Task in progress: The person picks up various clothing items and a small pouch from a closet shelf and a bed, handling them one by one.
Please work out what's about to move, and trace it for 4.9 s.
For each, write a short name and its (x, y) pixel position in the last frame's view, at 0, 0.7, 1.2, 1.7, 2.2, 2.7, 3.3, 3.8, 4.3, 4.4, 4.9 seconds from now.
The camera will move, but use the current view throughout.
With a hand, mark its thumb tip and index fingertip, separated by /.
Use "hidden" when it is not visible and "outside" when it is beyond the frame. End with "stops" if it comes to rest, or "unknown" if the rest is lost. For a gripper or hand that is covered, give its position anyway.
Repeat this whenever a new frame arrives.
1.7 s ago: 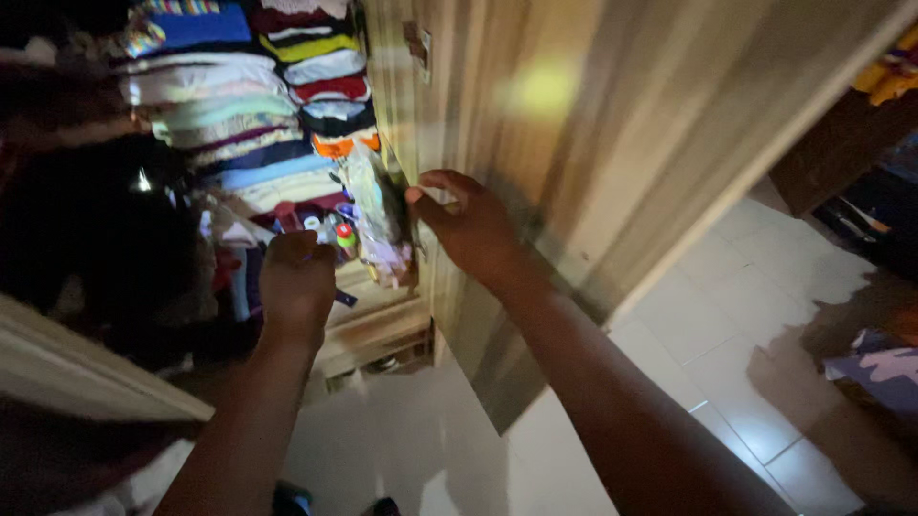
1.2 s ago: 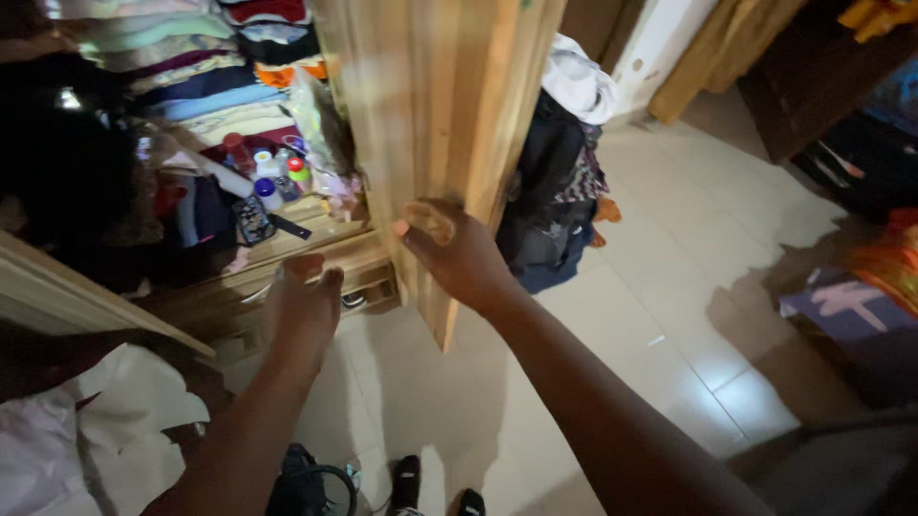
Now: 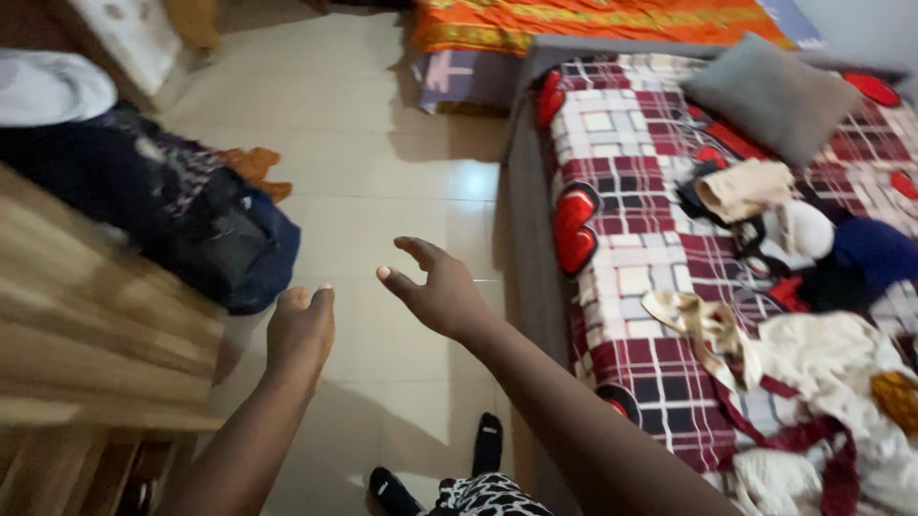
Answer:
cream satin ribbon: (703, 330) (703, 330) (703, 330) (703, 330) (703, 330) (703, 330) (703, 330) (717, 321) (874, 186) stops
left hand: (327, 289)/(303, 293) (559, 244)/(551, 248) (695, 255)/(688, 262) (735, 237)/(732, 247) (722, 165)/(716, 176) (744, 188)/(735, 201) (742, 231)/(731, 243) (729, 235)/(720, 247) (735, 239)/(729, 251) (725, 235)/(720, 247) (658, 222)/(651, 232)
right hand: (380, 273)/(402, 242) (646, 241)/(655, 230) (801, 294)/(800, 299) (855, 306)/(840, 317) (805, 253)/(793, 261) (802, 285)/(793, 292) (767, 367)/(761, 372) (691, 392)/(698, 391) (774, 344)/(788, 358) (778, 301)/(778, 317) (799, 235)/(795, 270)

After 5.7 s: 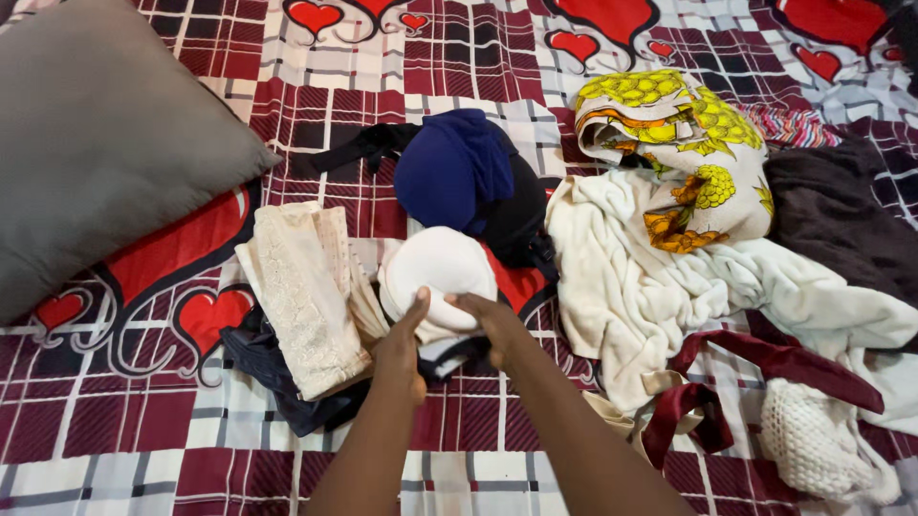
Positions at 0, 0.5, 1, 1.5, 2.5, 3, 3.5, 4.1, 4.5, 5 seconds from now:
white padded bra: (438, 280) (458, 300) (455, 307) hidden hidden hidden hidden hidden hidden hidden
navy blue bra: (452, 169) (452, 169) (433, 183) (443, 310) (444, 305) (439, 307) (484, 335) (542, 449) (453, 407) (429, 367)
black bra: (516, 215) (516, 215) (516, 215) (516, 215) (516, 215) (516, 215) (516, 215) (516, 215) (516, 215) (483, 167)
left hand: (424, 295)/(420, 313) (449, 332)/(455, 330) (440, 327)/(448, 327) (425, 336)/(442, 328) (446, 313)/(434, 314) (442, 314)/(426, 313) (473, 353)/(462, 323) (523, 492)/(517, 426) (436, 441)/(419, 400) (407, 403)/(395, 372)
right hand: (451, 298)/(446, 304) (494, 279)/(522, 245) (439, 167)/(449, 151) (474, 273)/(468, 263) (512, 172)/(535, 181) (440, 267)/(475, 240) (534, 296)/(524, 295) (636, 420)/(609, 385) (526, 244)/(520, 262) (471, 137)/(473, 148)

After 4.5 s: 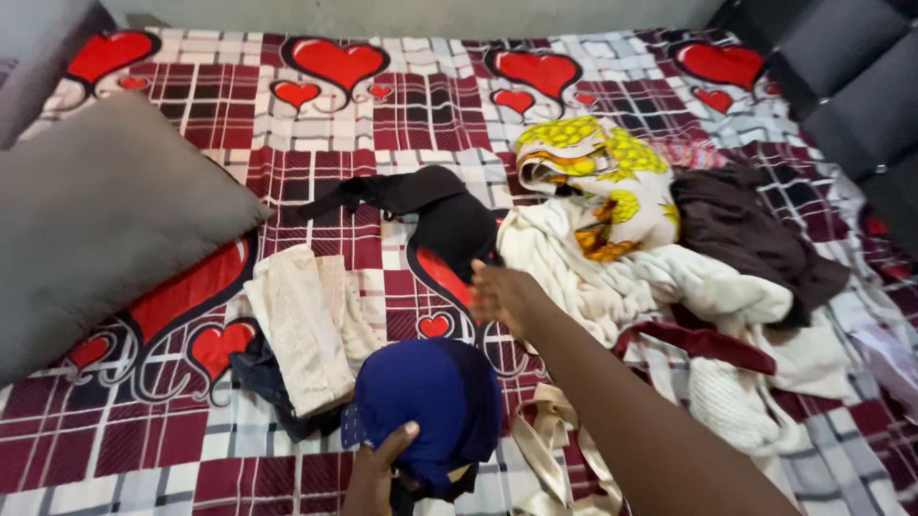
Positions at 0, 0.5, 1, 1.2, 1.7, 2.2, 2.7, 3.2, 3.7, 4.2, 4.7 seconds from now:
navy blue bra: (427, 406) (409, 380) (419, 387) (416, 391) (418, 417) (393, 420) (411, 427) outside outside outside hidden
black bra: (450, 218) (440, 208) (445, 233) (440, 238) (432, 287) (453, 292) outside hidden hidden hidden hidden
left hand: (413, 430)/(400, 404) (390, 408)/(381, 387) (408, 416)/(391, 390) (406, 420)/(390, 396) (398, 449)/(383, 420) (375, 461)/(370, 439) outside/(506, 447) outside outside outside unknown
right hand: (479, 268)/(477, 284) (434, 187)/(437, 195) (467, 224)/(482, 236) (458, 233)/(479, 248) (448, 297)/(485, 289) (516, 280)/(501, 262) outside/(677, 462) outside unknown

